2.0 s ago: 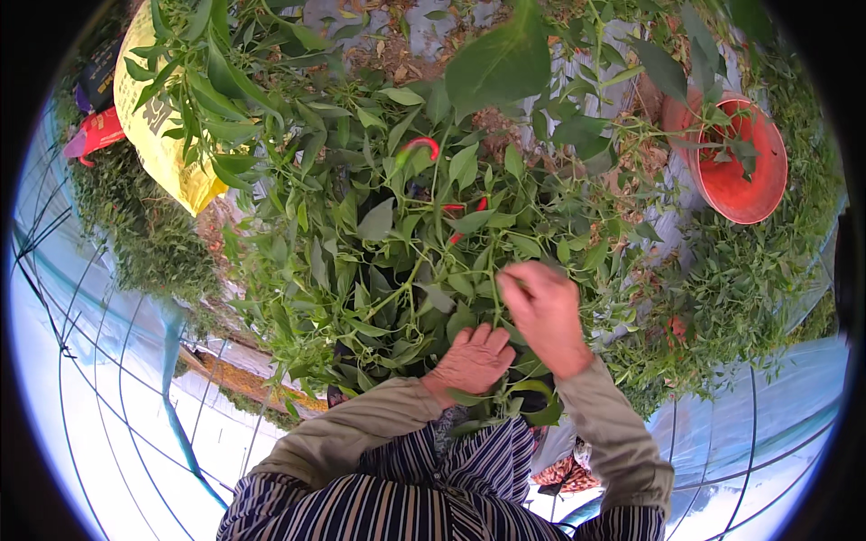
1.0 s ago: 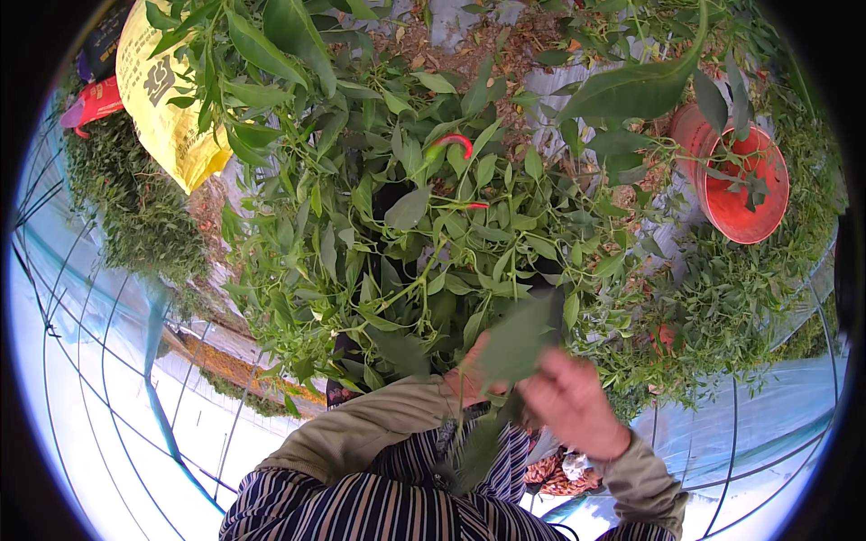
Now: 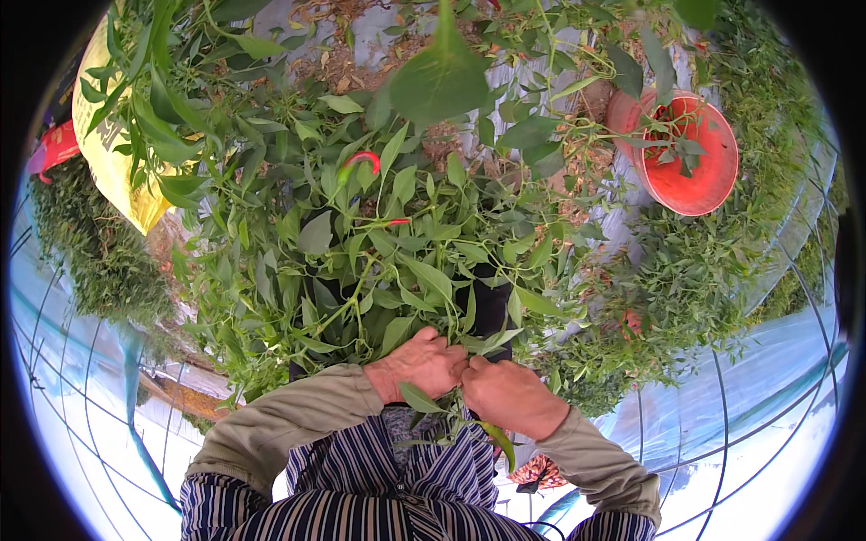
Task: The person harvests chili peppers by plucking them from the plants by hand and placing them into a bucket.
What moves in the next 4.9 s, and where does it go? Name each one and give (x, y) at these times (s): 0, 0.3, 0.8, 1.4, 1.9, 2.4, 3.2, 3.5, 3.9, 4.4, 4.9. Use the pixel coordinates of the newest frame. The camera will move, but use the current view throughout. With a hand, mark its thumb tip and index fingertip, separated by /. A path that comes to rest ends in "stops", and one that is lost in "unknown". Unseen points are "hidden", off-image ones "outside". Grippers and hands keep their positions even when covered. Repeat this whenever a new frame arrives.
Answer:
curved red chili pepper: (364, 158) (364, 158) (364, 158) (364, 158) (364, 158) (364, 158) (364, 158) (413, 252) (476, 370) hidden hidden
left hand: (447, 380)/(450, 374) (432, 382)/(439, 371) (453, 365)/(441, 363) (516, 360)/(525, 338) (464, 369)/(489, 345) (461, 268)/(457, 233) (435, 311)/(440, 281) (423, 314)/(439, 294) (432, 337)/(459, 312) (429, 341)/(443, 326) (443, 349)/(456, 327)
right hand: (476, 389)/(478, 382) (492, 424)/(499, 417) (705, 214)/(721, 206) (382, 226)/(376, 210) (476, 251)/(471, 229) (447, 297)/(454, 275) (501, 345)/(499, 331) (462, 305)/(464, 291) (452, 324)/(456, 341) (440, 443)/(448, 441) (348, 151)/(351, 148)

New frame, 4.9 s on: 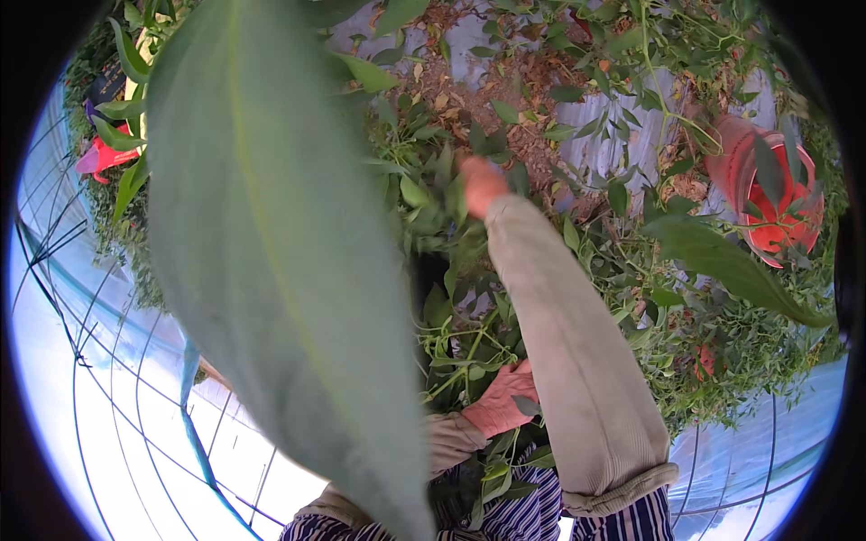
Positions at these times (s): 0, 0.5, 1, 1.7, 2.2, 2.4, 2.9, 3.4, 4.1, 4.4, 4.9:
green chili peppers: hidden hidden hidden hidden hidden hidden hidden (428, 180) (439, 246) (435, 385) (577, 527)
left hand: (544, 403)/(559, 382) (510, 415)/(542, 382) (318, 233)/(312, 217) (351, 315)/(358, 310) (446, 258)/(448, 245) (451, 143)/(455, 141) (394, 172)/(384, 151) (419, 188)/(406, 183) (510, 239)/(506, 228) (553, 370)/(547, 343) (545, 513)/(569, 488)
right hand: (457, 185)/(458, 179) (469, 273)/(461, 257) (438, 287)/(432, 257) (426, 294)/(420, 258) (414, 290)/(415, 251) (406, 292)/(407, 255) (398, 307)/(395, 293) (408, 296)/(406, 260) (483, 259)/(488, 241) (578, 346)/(580, 331) outside

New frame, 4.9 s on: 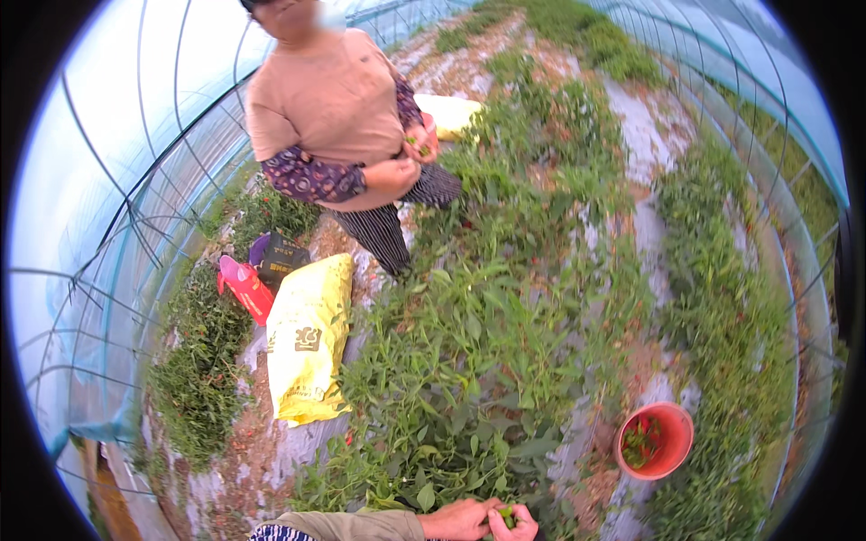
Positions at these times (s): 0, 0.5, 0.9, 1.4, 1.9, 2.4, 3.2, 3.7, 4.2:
green chili peppers: (506, 515) hidden hidden hidden (504, 539) (507, 535) (528, 511) stops
left hand: (490, 526)/(499, 509) (502, 501)/(508, 502) (496, 507)/(512, 492) (496, 534)/(510, 513) outside outside (511, 522)/(503, 535) (514, 513)/(507, 527) (512, 524)/(500, 532)
right hand: (497, 511)/(503, 511) (516, 514)/(509, 519) (477, 512)/(475, 509) (521, 520)/(508, 520) (525, 528)/(518, 529) (527, 529)/(520, 527) (550, 490)/(539, 499) (539, 486)/(530, 497) (528, 483)/(522, 492)

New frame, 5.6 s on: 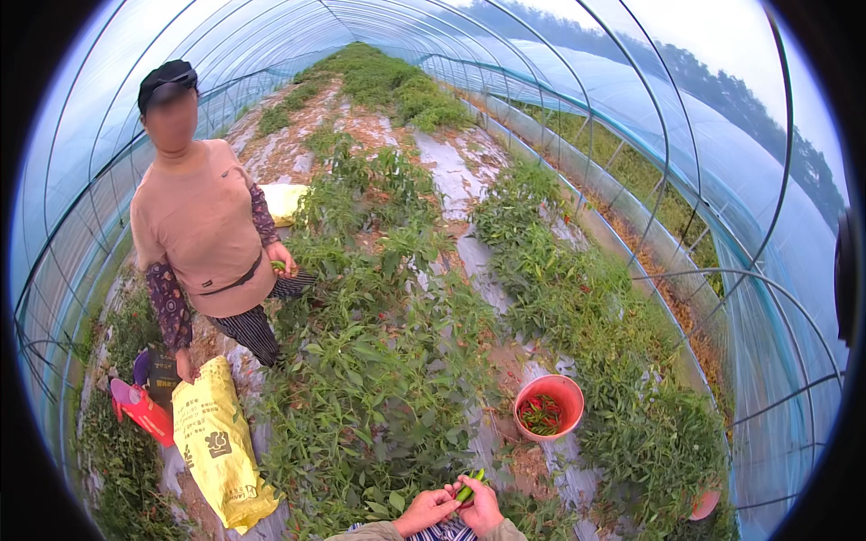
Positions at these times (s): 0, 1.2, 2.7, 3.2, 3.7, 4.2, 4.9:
green chili peppers: (468, 488) (545, 467) hidden hidden hidden hidden hidden
left hand: (456, 502)/(453, 508) (477, 496)/(479, 499) (396, 523)/(396, 521) (445, 540)/(447, 529) (489, 416)/(490, 413) (387, 408)/(390, 409) (398, 404)/(404, 402)
right hand: (466, 479)/(460, 479) (552, 452)/(545, 454) outside/(532, 530) (530, 524)/(536, 510) (518, 504)/(526, 494) (507, 500)/(514, 496) (454, 403)/(458, 395)

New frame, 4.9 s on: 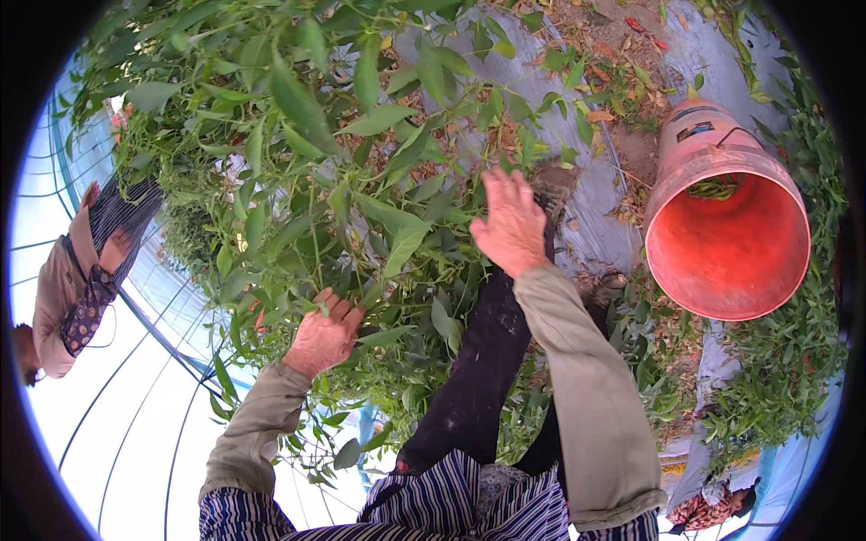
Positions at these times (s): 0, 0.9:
left hand: (351, 333)/(361, 311) (434, 223)/(436, 187)
right hand: (481, 224)/(491, 180) (363, 318)/(341, 303)

